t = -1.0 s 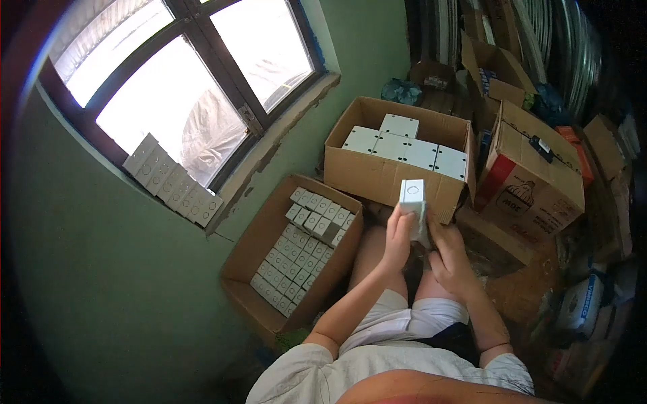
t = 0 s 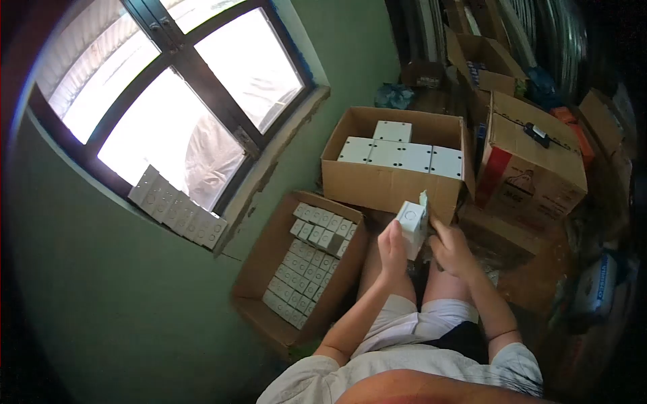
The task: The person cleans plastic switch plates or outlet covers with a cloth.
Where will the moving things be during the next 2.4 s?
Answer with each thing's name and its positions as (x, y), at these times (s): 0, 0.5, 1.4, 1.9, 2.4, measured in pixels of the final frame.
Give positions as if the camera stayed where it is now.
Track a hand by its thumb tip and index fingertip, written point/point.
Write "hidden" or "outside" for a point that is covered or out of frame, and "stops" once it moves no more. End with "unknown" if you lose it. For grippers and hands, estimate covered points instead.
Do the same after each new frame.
grey-green cleaning cloth: (425, 214) (436, 205) (426, 209) (426, 212) (417, 227)
left hand: (393, 220)/(411, 222) (407, 203)/(413, 219) (385, 202)/(395, 214) (384, 203)/(397, 212) (387, 209)/(399, 211)
right hand: (434, 239)/(428, 201) (444, 229)/(444, 192) (421, 236)/(417, 200) (416, 247)/(416, 210) (408, 256)/(406, 220)

